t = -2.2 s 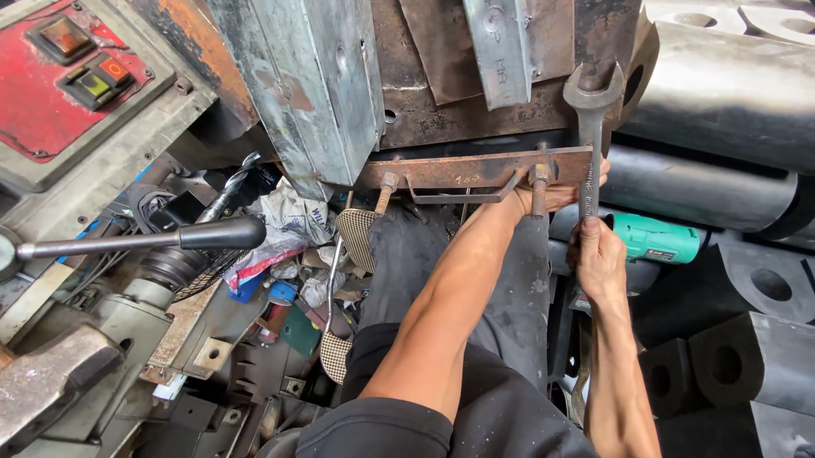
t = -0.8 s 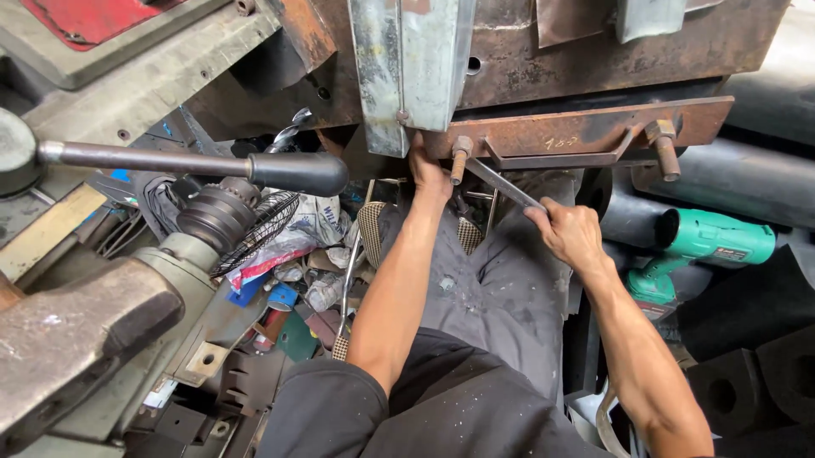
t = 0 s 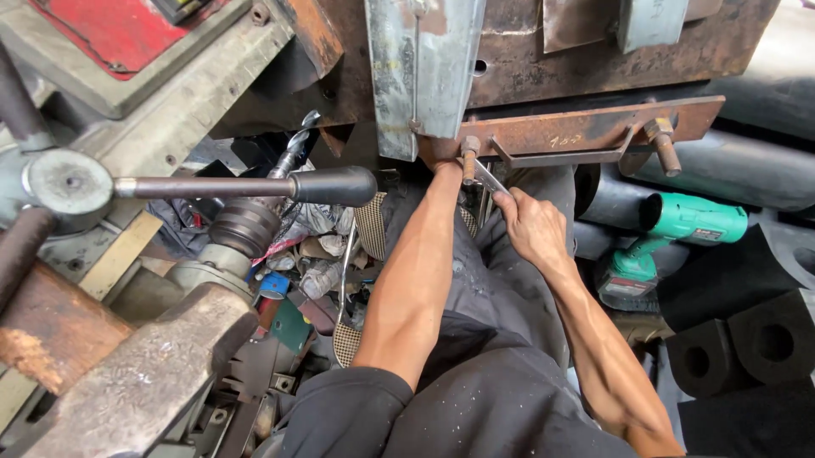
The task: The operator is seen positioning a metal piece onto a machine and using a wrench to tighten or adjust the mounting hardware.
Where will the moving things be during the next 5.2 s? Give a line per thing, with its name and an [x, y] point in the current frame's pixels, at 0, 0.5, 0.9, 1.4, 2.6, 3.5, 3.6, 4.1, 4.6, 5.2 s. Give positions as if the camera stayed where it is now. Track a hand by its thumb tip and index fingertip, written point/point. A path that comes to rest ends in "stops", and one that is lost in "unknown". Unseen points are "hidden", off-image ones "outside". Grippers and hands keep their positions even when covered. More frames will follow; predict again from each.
steel combination wrench: [489, 179] [516, 218] [573, 185] [572, 183] [572, 171] [570, 172] [569, 174] [537, 182] [530, 180] [520, 186]
rusty steel bar with handle and two pins: [570, 131] [545, 145] [569, 144] [576, 143] [566, 138] [574, 132] [571, 139] [597, 135] [611, 149] [598, 133]
left hand: [410, 136]/[409, 140] [411, 156]/[407, 166] [539, 187]/[554, 181] [578, 133]/[631, 118] [583, 142]/[637, 122] [607, 121]/[650, 104] [595, 123]/[642, 107] [548, 157]/[601, 130] [548, 141]/[599, 109] [550, 151]/[603, 123]
right hand: [499, 193]/[511, 208] [541, 244]/[549, 249] [580, 206]/[573, 224] [577, 208]/[566, 241] [593, 202]/[580, 230] [589, 207]/[575, 240] [587, 212]/[576, 246] [555, 212]/[552, 232] [543, 206]/[536, 231] [535, 230]/[530, 252]

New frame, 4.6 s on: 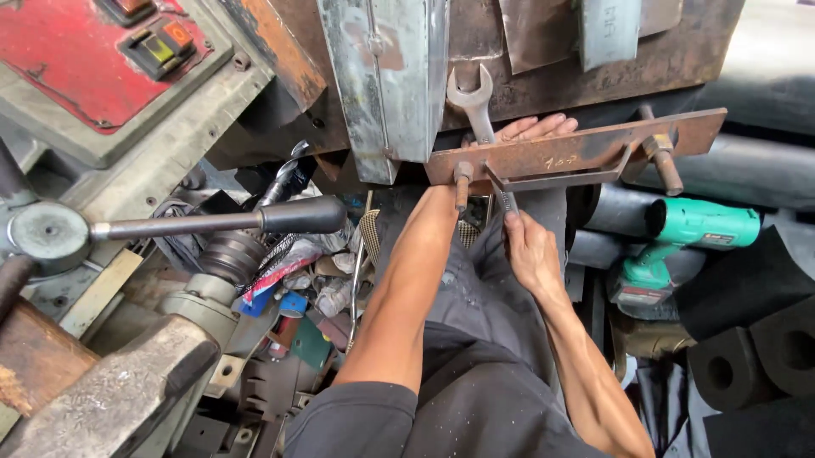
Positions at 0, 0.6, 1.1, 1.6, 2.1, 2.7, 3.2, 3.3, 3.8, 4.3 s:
steel combination wrench: [499, 186] [493, 191] [604, 256] [530, 182] hidden hidden hidden hidden hidden hidden
rusty steel bar with handle and two pins: [570, 151] [559, 137] [543, 147] [532, 148] [532, 141] [506, 140] [464, 126] [460, 131] [454, 137] [461, 123]
left hand: [514, 148]/[555, 115] [518, 157]/[562, 127] [531, 163]/[561, 140] [528, 167]/[554, 143] [371, 176]/[369, 162] [392, 145]/[405, 142] [359, 132]/[369, 131] [354, 135]/[367, 133] [345, 130]/[354, 121] [357, 118]/[353, 117]
right hand: [511, 210]/[510, 233] [508, 233]/[508, 254] [576, 273]/[572, 284] [495, 193]/[485, 202] [691, 199]/[678, 187] [652, 101]/[629, 118] [557, 108]/[552, 111] [556, 100]/[549, 105] [555, 122]/[549, 124] [566, 95]/[560, 100]

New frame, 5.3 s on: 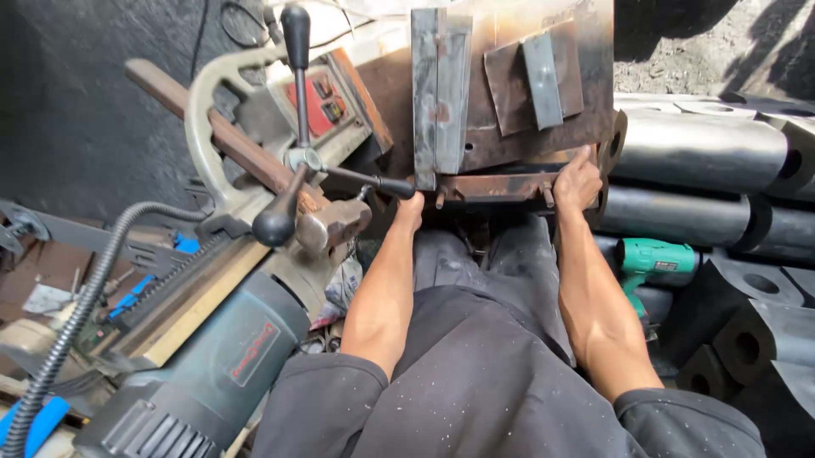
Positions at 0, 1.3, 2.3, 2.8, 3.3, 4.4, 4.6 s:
left hand: [417, 176]/[414, 172] [418, 174]/[420, 167] [418, 172]/[425, 176] [414, 183]/[417, 184] [409, 186]/[418, 183] [413, 187]/[421, 195] [408, 184]/[417, 189]
right hand: [583, 139]/[573, 158] [571, 122]/[573, 139] [552, 150]/[561, 155] [550, 156]/[559, 162] [545, 154]/[554, 156] [551, 159]/[553, 163] [549, 164]/[553, 165]

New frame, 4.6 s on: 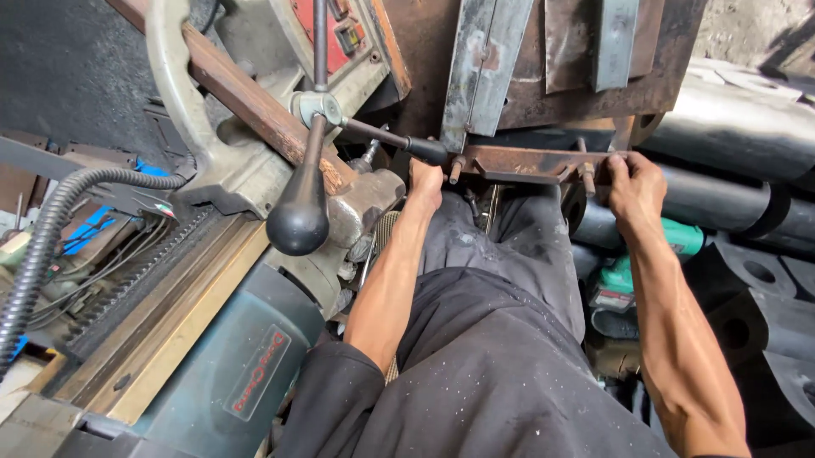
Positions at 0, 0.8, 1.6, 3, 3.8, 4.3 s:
rusty steel bar with handle and two pins: [525, 162] [520, 161] [509, 158] [520, 154] [547, 283] [581, 402]
left hand: [434, 145]/[441, 151] [428, 155]/[429, 150] [420, 152]/[424, 152] [414, 137]/[427, 133] [417, 267]/[426, 269] [543, 440]/[545, 422]
right hand: [613, 151]/[614, 152] [611, 144]/[610, 144] [605, 141]/[604, 143] [622, 142]/[621, 143] [675, 273]/[655, 265] [606, 399]/[614, 372]

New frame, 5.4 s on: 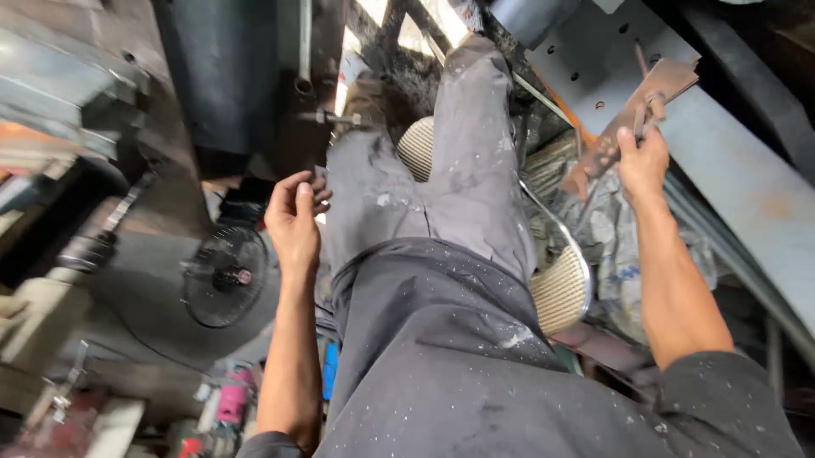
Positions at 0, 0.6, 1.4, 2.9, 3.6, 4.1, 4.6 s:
rusty steel bar with handle and two pins: [629, 127] [538, 126] hidden hidden hidden hidden hidden
black D-shaped rubber block: [223, 70] [223, 70] [223, 70] [197, 76] [239, 113] [230, 152] [184, 225]
left hand: [306, 190]/[312, 178] [327, 248]/[329, 249] [291, 171]/[273, 176] [252, 126]/[277, 132] [271, 166]/[289, 160] [267, 202]/[282, 198] [223, 260]/[248, 249]
right hand: [617, 137]/[623, 140] [584, 87]/[582, 89] [287, 78]/[259, 33] [248, 3]/outside [256, 10]/outside [244, 22]/[280, 14] [163, 86]/[203, 73]

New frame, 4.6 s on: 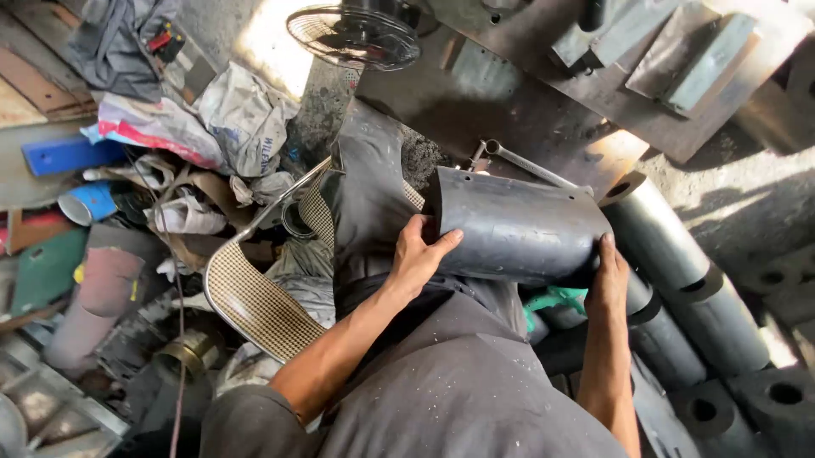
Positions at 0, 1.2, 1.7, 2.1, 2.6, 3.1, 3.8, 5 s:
black D-shaped rubber block: [520, 229] [146, 44] outside outside outside stops
left hand: [460, 233]/[440, 219] [99, 37]/[95, 38] outside outside [207, 150]/[228, 162] [234, 75]/[223, 36] [347, 81]/[334, 14] [351, 80]/[346, 10]
right hand: [608, 237]/[589, 238] [257, 98]/[270, 106] outside outside [244, 19]/[261, 11] [278, 173]/[285, 154] [363, 203]/[375, 191] [349, 175]/[360, 169]

